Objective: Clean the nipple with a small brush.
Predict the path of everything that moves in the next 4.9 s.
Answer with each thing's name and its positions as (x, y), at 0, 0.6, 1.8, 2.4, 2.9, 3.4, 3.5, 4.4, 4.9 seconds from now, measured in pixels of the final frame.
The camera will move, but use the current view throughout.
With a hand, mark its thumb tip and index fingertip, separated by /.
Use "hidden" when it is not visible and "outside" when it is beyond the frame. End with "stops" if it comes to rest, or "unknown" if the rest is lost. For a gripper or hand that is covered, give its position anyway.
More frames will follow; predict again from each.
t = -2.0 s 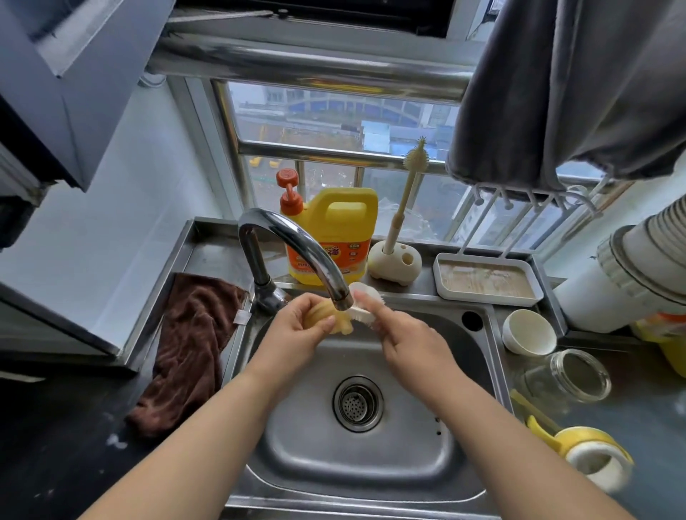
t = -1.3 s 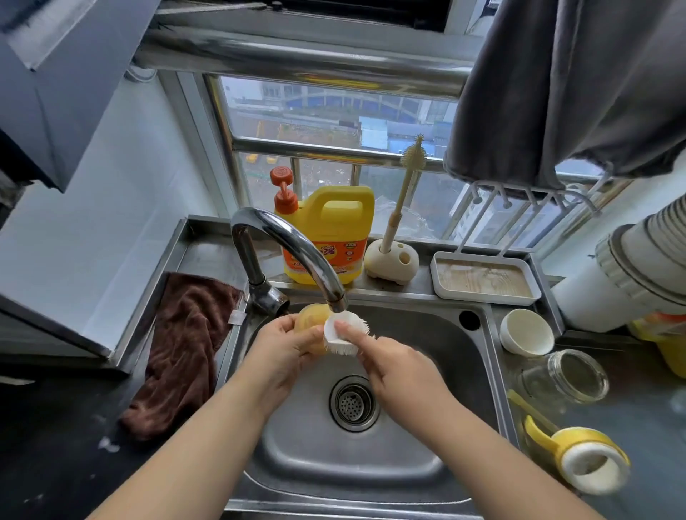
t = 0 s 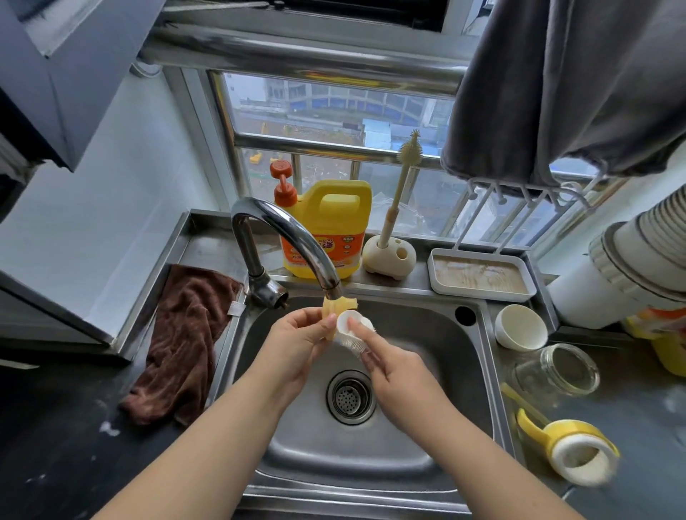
yellow silicone bottle nipple: (337, 311) (329, 318) (321, 328) (325, 333) (329, 314) (319, 328) (323, 332) (326, 339) (318, 341)
white long-handled bottle brush: (354, 331) (383, 310) (334, 320) (332, 356) (332, 330) (343, 321) (347, 314) (345, 324) (340, 341)
left hand: (335, 315)/(338, 312) (322, 337)/(331, 329) (336, 337)/(334, 303) (325, 339)/(336, 319) (320, 321)/(332, 301) (314, 319)/(325, 301) (314, 323)/(326, 304) (323, 333)/(327, 308) (319, 338)/(330, 315)
right hand: (361, 349)/(346, 313) (366, 323)/(367, 310) (355, 337)/(329, 295) (346, 343)/(313, 326) (363, 346)/(332, 304) (365, 328)/(339, 298) (371, 327)/(347, 291) (370, 336)/(345, 299) (367, 359)/(333, 333)

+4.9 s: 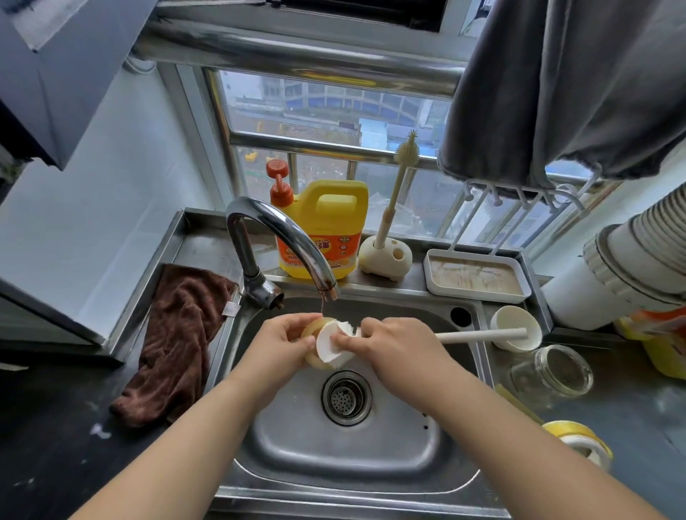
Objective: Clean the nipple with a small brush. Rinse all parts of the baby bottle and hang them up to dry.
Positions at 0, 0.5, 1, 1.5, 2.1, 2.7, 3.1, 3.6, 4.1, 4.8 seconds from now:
yellow silicone bottle nipple: (314, 343) (314, 321) (315, 329) (318, 334) (336, 370) (393, 377) (398, 366) (425, 347) (442, 277) (446, 275)
white long-handled bottle brush: (337, 343) (334, 325) (332, 330) (335, 332) (403, 353) (413, 325) (410, 309) (444, 307) (456, 246) (550, 297)
left hand: (315, 340)/(326, 316) (317, 317)/(323, 297) (318, 327)/(327, 307) (323, 332)/(327, 311) (330, 376)/(333, 362) (379, 367)/(396, 355) (383, 373)/(389, 351) (420, 347)/(428, 335) (444, 278)/(437, 269) (471, 352)/(478, 340)
right hand: (363, 360)/(329, 334) (339, 326)/(332, 315) (339, 332)/(345, 348) (342, 340)/(348, 355) (413, 350)/(403, 336) (399, 361)/(402, 330) (402, 349)/(406, 306) (437, 347)/(442, 295) (457, 269)/(457, 237) (559, 318)/(552, 279)

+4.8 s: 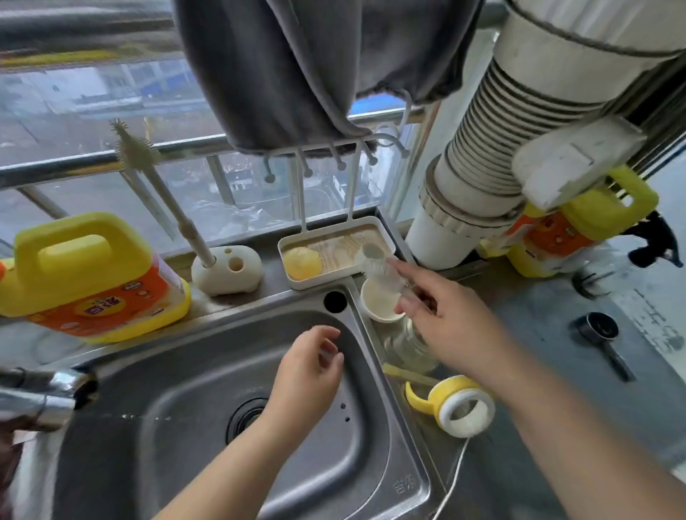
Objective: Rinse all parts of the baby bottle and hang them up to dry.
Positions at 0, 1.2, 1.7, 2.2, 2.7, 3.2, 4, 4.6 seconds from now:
white long-handled bottle brush: (382, 273) (517, 441) (492, 438) (216, 442) (186, 423) (108, 422) (136, 392) (136, 390)
pale yellow bottle straw: (409, 375) (413, 377) (382, 381) (133, 465) (121, 440) (110, 433) (93, 421) (91, 443)
left hand: (338, 353)/(342, 335) (382, 407)/(392, 385) (358, 388)/(361, 394) (108, 437)/(118, 425) (124, 416)/(128, 396) (112, 436)/(119, 415) (103, 443)/(114, 405) (96, 450)/(102, 409)
right hand: (397, 294)/(378, 251) (527, 479)/(521, 425) (497, 465)/(500, 423) (246, 466)/(204, 441) (220, 443)/(176, 421) (158, 426)/(94, 415) (188, 395)/(123, 386) (185, 392)/(121, 377)

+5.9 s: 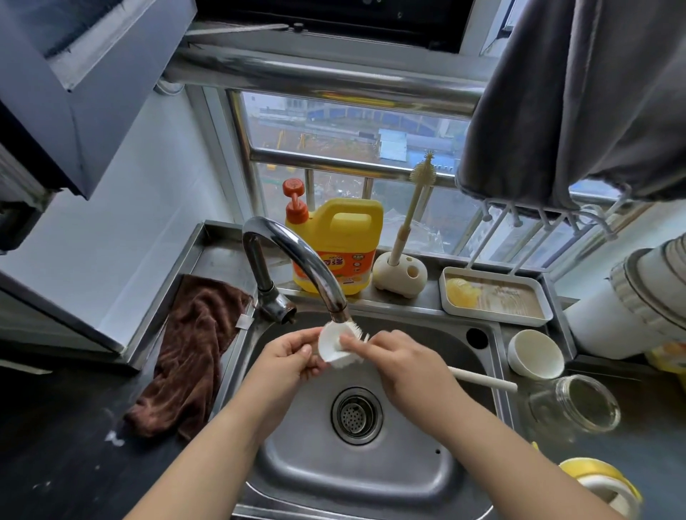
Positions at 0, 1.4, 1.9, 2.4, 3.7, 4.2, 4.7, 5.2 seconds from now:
white long-handled bottle brush: (341, 344) (340, 341) (349, 335) (369, 321) (384, 334) (411, 372) (406, 372) (415, 381)
pale yellow bottle straw: hidden hidden (350, 300) (330, 333) (332, 340) (329, 353) (328, 354) (334, 354)
left hand: (313, 347)/(332, 331) (319, 341)/(336, 325) (342, 356)/(355, 331) (323, 347)/(340, 339) (330, 347)/(341, 345) (340, 342)/(330, 344) (339, 340)/(335, 345) (347, 343)/(337, 348)
right hand: (382, 373)/(345, 338) (374, 363)/(337, 332) (390, 363)/(350, 329) (400, 342)/(367, 310) (381, 356)/(375, 362) (409, 394)/(404, 395) (405, 392)/(398, 393) (415, 405)/(407, 404)

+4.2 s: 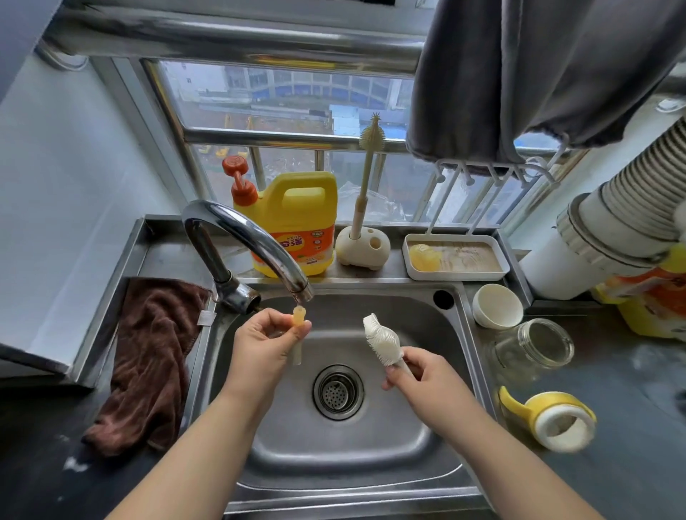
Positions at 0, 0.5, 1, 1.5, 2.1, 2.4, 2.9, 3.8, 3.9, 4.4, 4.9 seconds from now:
white long-handled bottle brush: (383, 341) (377, 342) (387, 349) (436, 340) (493, 257) (492, 240) (464, 250) (629, 434) (619, 429) (384, 347) (314, 322)
pale yellow bottle straw: (298, 336) (296, 336) (303, 336) (401, 335) (452, 284) (461, 252) (443, 258) stops
white bottle collar with yellow handles: (557, 418) (557, 418) (557, 418) (557, 418) (557, 418) (557, 418) (567, 424) (582, 433) (583, 440) (342, 373) (281, 341)
left hand: (308, 323)/(298, 326) (307, 321)/(302, 326) (315, 323)/(305, 329) (401, 341)/(411, 334) (451, 284)/(463, 272) (423, 278)/(429, 271) (406, 305)/(415, 300) (549, 443)/(538, 412) (556, 456)/(538, 431) (331, 376)/(324, 375) (297, 354)/(286, 344)
right hand: (383, 363)/(378, 365) (379, 362)/(372, 364) (390, 372)/(382, 372) (434, 362)/(432, 358) (468, 280)/(475, 284) (465, 261)/(466, 260) (450, 266)/(448, 268) (627, 475)/(629, 476) (619, 471)/(613, 469) (391, 378)/(399, 323) (336, 338)/(311, 304)

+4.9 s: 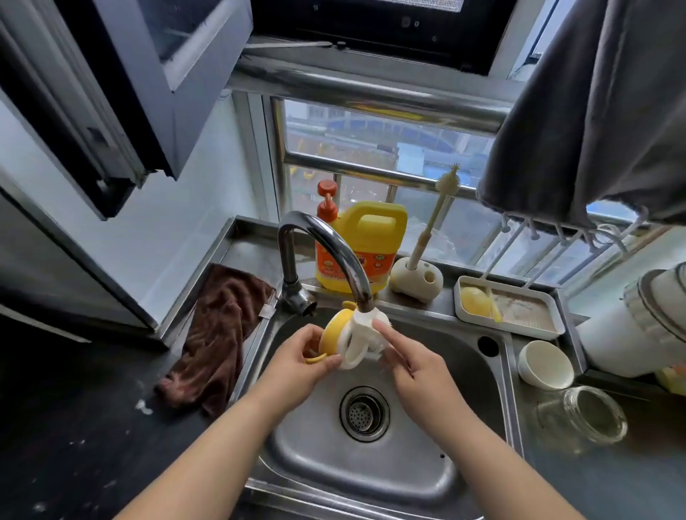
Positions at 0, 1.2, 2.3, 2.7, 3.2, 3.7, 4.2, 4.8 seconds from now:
white long-handled bottle brush: (368, 332) (359, 326) (367, 327) (375, 324) (378, 320) (374, 330) (388, 340) (388, 345)
white bottle collar with yellow handles: (342, 339) (340, 332) (349, 331) (349, 325) (350, 318) (347, 315) (353, 329) (350, 321)
left hand: (347, 358)/(339, 347) (339, 350)/(342, 339) (345, 335)/(349, 333) (346, 328)/(351, 328) (346, 313)/(358, 317) (353, 323)/(360, 322) (333, 311)/(350, 325) (324, 307)/(331, 316)
right hand: (384, 351)/(368, 316) (383, 345)/(353, 314) (384, 343)/(357, 309) (390, 339)/(368, 304) (392, 346)/(372, 305) (390, 355)/(369, 315) (409, 364)/(387, 321) (410, 373)/(382, 329)

